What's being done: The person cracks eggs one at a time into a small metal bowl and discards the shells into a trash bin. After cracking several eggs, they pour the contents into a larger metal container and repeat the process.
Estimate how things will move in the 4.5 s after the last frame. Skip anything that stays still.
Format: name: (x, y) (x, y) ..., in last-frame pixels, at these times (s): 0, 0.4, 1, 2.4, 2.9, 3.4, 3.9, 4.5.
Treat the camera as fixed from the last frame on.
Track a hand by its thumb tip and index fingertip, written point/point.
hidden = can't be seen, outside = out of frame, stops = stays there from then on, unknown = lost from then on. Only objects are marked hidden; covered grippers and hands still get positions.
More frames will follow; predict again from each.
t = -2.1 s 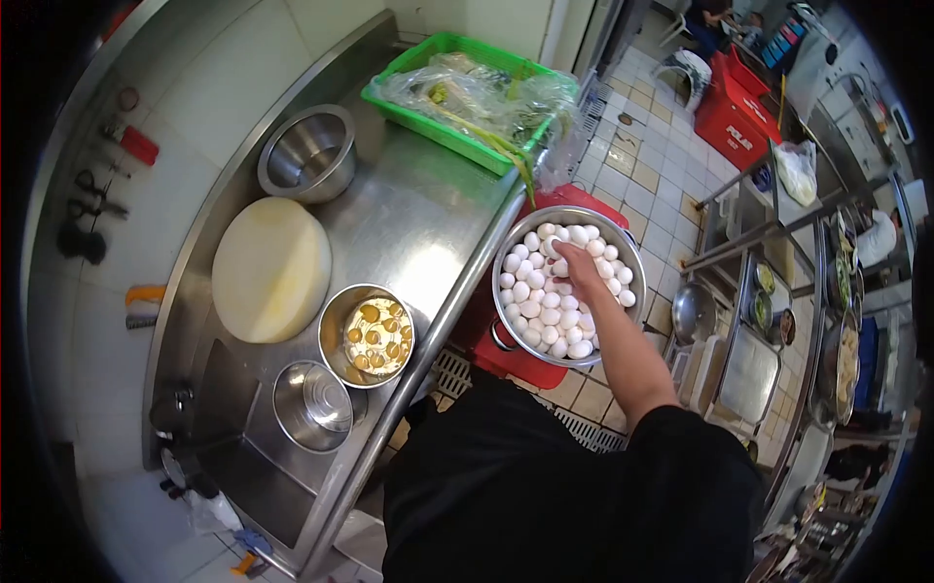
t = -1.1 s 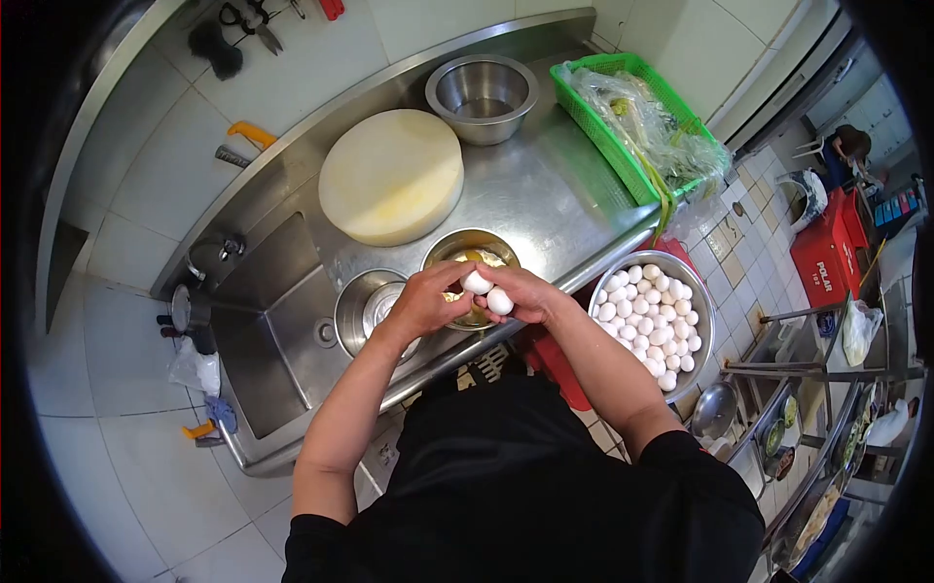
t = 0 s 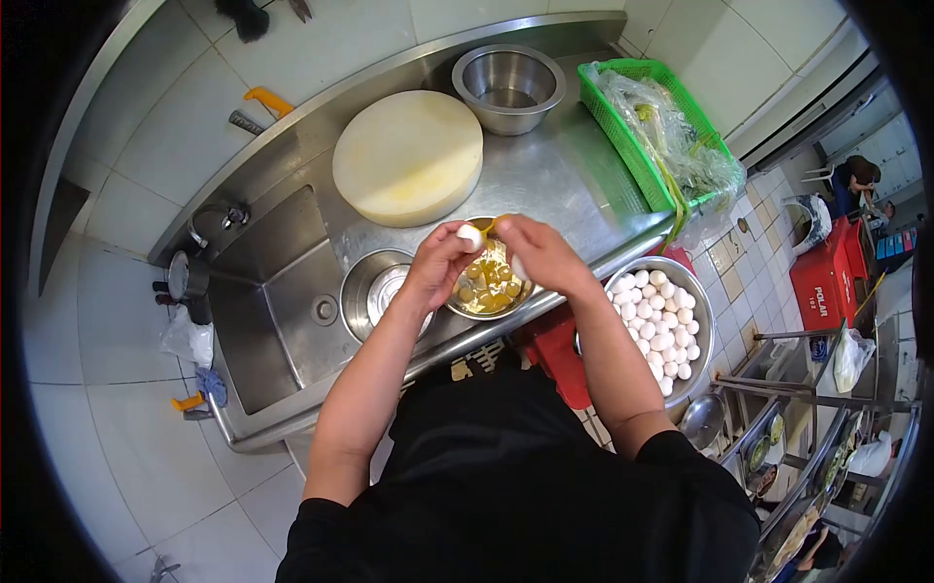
white egg: (468, 236) (300, 348) hidden hidden hidden hidden hidden hidden
white egg: (520, 268) (589, 260) (569, 266) (477, 250) (464, 240) hidden hidden hidden
white egg: hidden hidden hidden hidden hidden (689, 301) (685, 298) (566, 280)
left hand: (469, 242)/(469, 228) (288, 360)/(299, 337) (272, 441)/(253, 442) (478, 258)/(476, 236) (460, 249)/(457, 228) (254, 394)/(257, 379) (246, 458)/(245, 455) (344, 249)/(329, 230)
right hand: (504, 227)/(500, 237) (592, 258)/(585, 245) (571, 271)/(574, 248) (485, 257)/(484, 248) (576, 257)/(580, 239) (669, 303)/(687, 295) (677, 297)/(688, 293) (568, 288)/(569, 266)

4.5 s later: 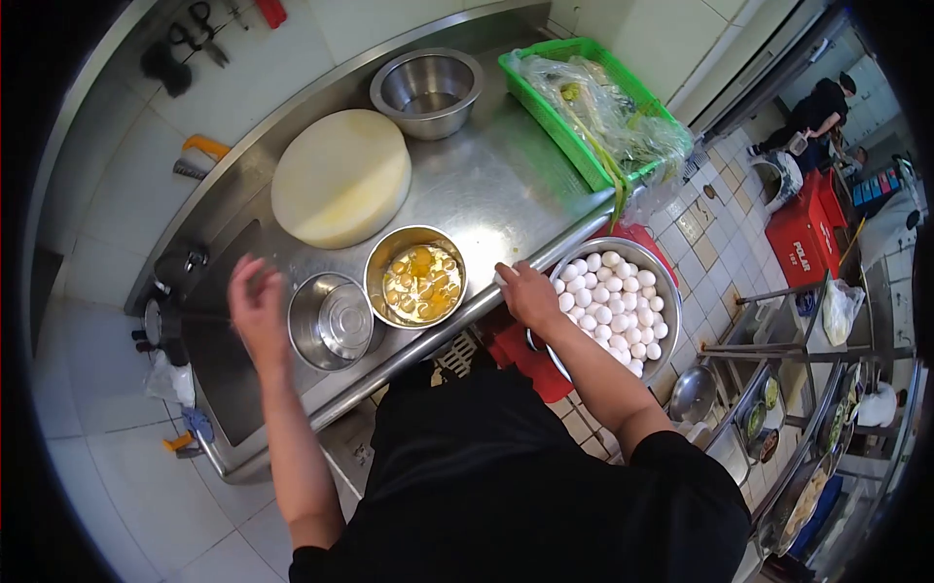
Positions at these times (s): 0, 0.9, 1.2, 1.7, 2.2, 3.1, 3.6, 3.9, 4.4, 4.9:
white egg: (501, 277) (424, 281) (423, 276) (431, 275) (377, 266) (405, 273) (416, 278) (349, 289) (267, 458) hidden
white egg: hidden hidden hidden hidden (502, 255) (426, 265) (431, 269) (361, 262) (256, 438) hidden
left hand: (271, 281)/(257, 266) (421, 291)/(431, 262) (417, 288)/(429, 259) (431, 283)/(430, 254) (374, 252)/(381, 249) (428, 278)/(428, 253) (435, 282)/(434, 252) (358, 270)/(357, 256) (253, 443)/(251, 434) (274, 499)/(267, 516)
right hand: (504, 285)/(503, 262) (428, 278)/(419, 270) (430, 280)/(418, 263) (437, 277)/(433, 255) (500, 261)/(498, 250) (434, 257)/(422, 256) (436, 272)/(441, 239) (570, 250)/(583, 239) (560, 275)/(581, 262) (585, 265)/(590, 257)

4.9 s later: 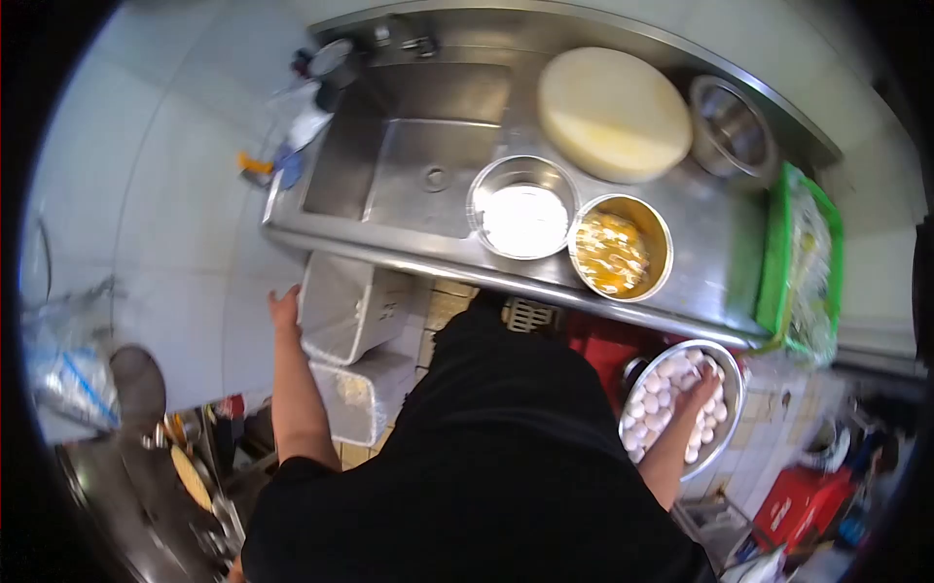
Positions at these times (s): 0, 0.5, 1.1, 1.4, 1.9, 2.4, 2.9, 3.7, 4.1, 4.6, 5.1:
white egg: hidden (668, 310) (659, 260) (638, 246) (642, 227) (629, 216) (666, 255) hidden hidden hidden hidden
white egg: hidden hidden (648, 299) (636, 292) (676, 296) (667, 305) (681, 259) (662, 239) (657, 235) (659, 233) (662, 227)
left hand: (296, 284)/(270, 290) (388, 147)/(360, 123) (653, 271)/(674, 250) (638, 258)/(658, 244) (645, 239)/(650, 223) (636, 201)/(642, 208) (671, 269)/(677, 250) (660, 258)/(666, 243) (658, 254)/(661, 235) (651, 242)/(664, 229) (659, 245)/(670, 219)
right hand: (706, 362)/(711, 359) (657, 313)/(678, 310) (677, 255)/(654, 252) (656, 249)/(637, 244) (689, 273)/(681, 260) (664, 305)/(681, 295) (697, 255)/(682, 253) (672, 238)/(655, 242) (665, 237)/(653, 236) (659, 236)/(658, 224) (691, 236)/(685, 230)

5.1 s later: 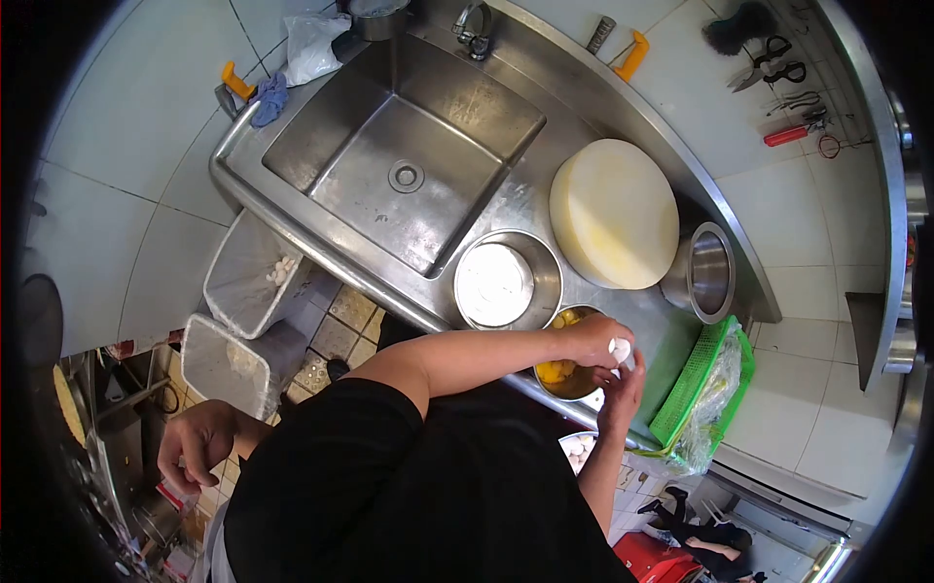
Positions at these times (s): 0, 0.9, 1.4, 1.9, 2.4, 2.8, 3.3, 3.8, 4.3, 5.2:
white egg: (620, 350) (221, 224) hidden hidden hidden hidden hidden hidden hidden hidden
white egg: hidden hidden hidden hidden hidden (584, 445) (612, 406) (621, 396) (612, 361) (605, 338)
white egg: hidden hidden hidden hidden hidden (576, 461) (587, 442) (602, 416) (596, 388) (617, 394)
left hand: (611, 364)/(629, 346) (223, 211)/(217, 211) (253, 291)/(239, 300) (292, 339)/(280, 337) (304, 324)/(290, 320) (235, 280)/(235, 276) (434, 163)/(419, 131) (608, 355)/(624, 330) (608, 374)/(626, 360) (600, 349)/(608, 336)
right hand: (641, 368)/(634, 354) (551, 440)/(572, 440) (551, 442)/(570, 439) (550, 444)/(569, 437) (551, 439)/(563, 427) (592, 452)/(584, 441) (602, 402)/(619, 402) (631, 398)/(619, 390) (624, 367)/(608, 353) (630, 385)/(628, 368)

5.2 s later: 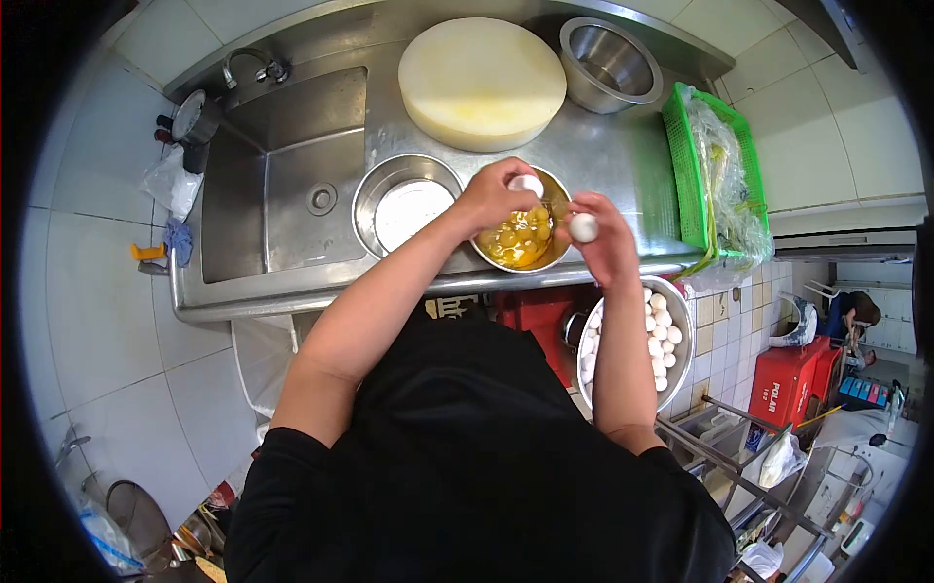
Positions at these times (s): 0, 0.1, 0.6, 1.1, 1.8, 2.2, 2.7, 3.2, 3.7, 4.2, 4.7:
white egg: (527, 185) (505, 176) (512, 194) (530, 202) (518, 195) (256, 233) hidden hidden hidden hidden hidden
white egg: (584, 227) (612, 228) (605, 241) (549, 211) (541, 199) (259, 206) hidden hidden hidden hidden hidden
white egg: hidden hidden hidden hidden hidden hidden (628, 291) (629, 293) (658, 275) (595, 231) (541, 205)
white egg: hidden hidden hidden hidden hidden hidden hidden hidden (648, 303) (594, 270) (554, 249)
left hand: (528, 198)/(531, 182) (508, 175)/(515, 167) (541, 206)/(537, 201) (544, 222)/(559, 193) (541, 217)/(550, 185) (252, 222)/(258, 196) (216, 355)/(214, 357) (237, 365)/(232, 367) (204, 353)/(201, 364) (481, 175)/(480, 130) (530, 213)/(551, 193)
right hand: (587, 209)/(576, 196) (615, 218)/(608, 203) (596, 236)/(598, 225) (566, 195)/(539, 209) (575, 198)/(564, 191) (643, 290)/(649, 293) (621, 288)/(641, 294) (621, 289)/(641, 287) (664, 285)/(655, 270) (600, 238)/(603, 219) (557, 213)/(542, 203)

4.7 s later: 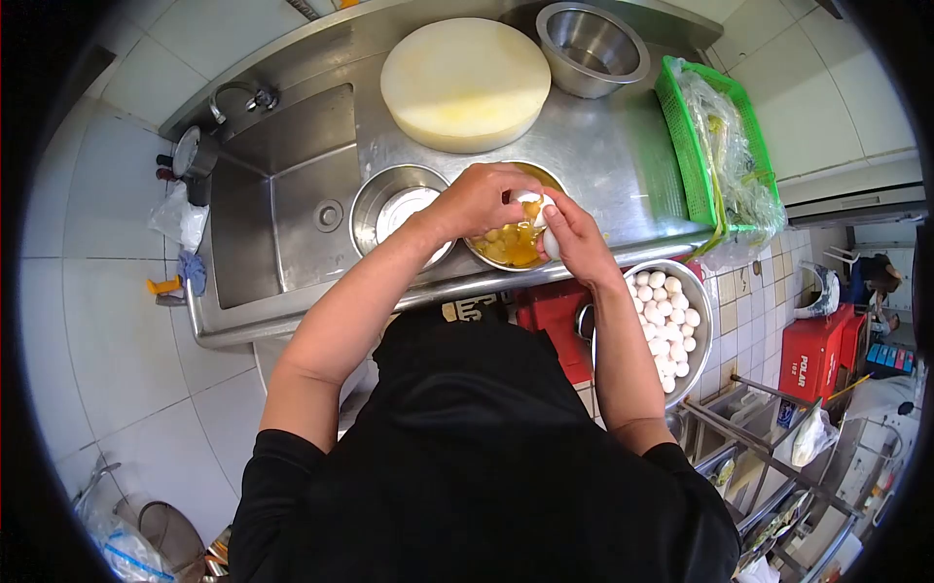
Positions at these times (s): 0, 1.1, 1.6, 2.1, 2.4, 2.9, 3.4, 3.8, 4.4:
white egg: (531, 201) (515, 191) (515, 198) (513, 196) (525, 203) (313, 213) (277, 385) hidden hidden
white egg: (550, 243) (593, 213) (535, 201) (530, 193) (540, 199) (321, 182) (263, 375) hidden hidden
white egg: hidden hidden hidden hidden hidden hidden hidden (604, 336) (610, 243)
left hand: (520, 210)/(540, 187) (534, 203)/(534, 185) (531, 217)/(538, 188) (521, 209)/(541, 182) (535, 209)/(553, 178) (305, 196)/(318, 176) (241, 365)/(241, 367) (245, 368)/(240, 370) (251, 207)/(229, 192)
right hand: (548, 207)/(533, 198) (603, 208)/(593, 199) (554, 187)/(525, 192) (546, 190)/(532, 188) (548, 186)/(540, 177) (641, 270)/(648, 268) (599, 357)/(599, 330) (601, 349)/(610, 328) (610, 250)/(616, 226)

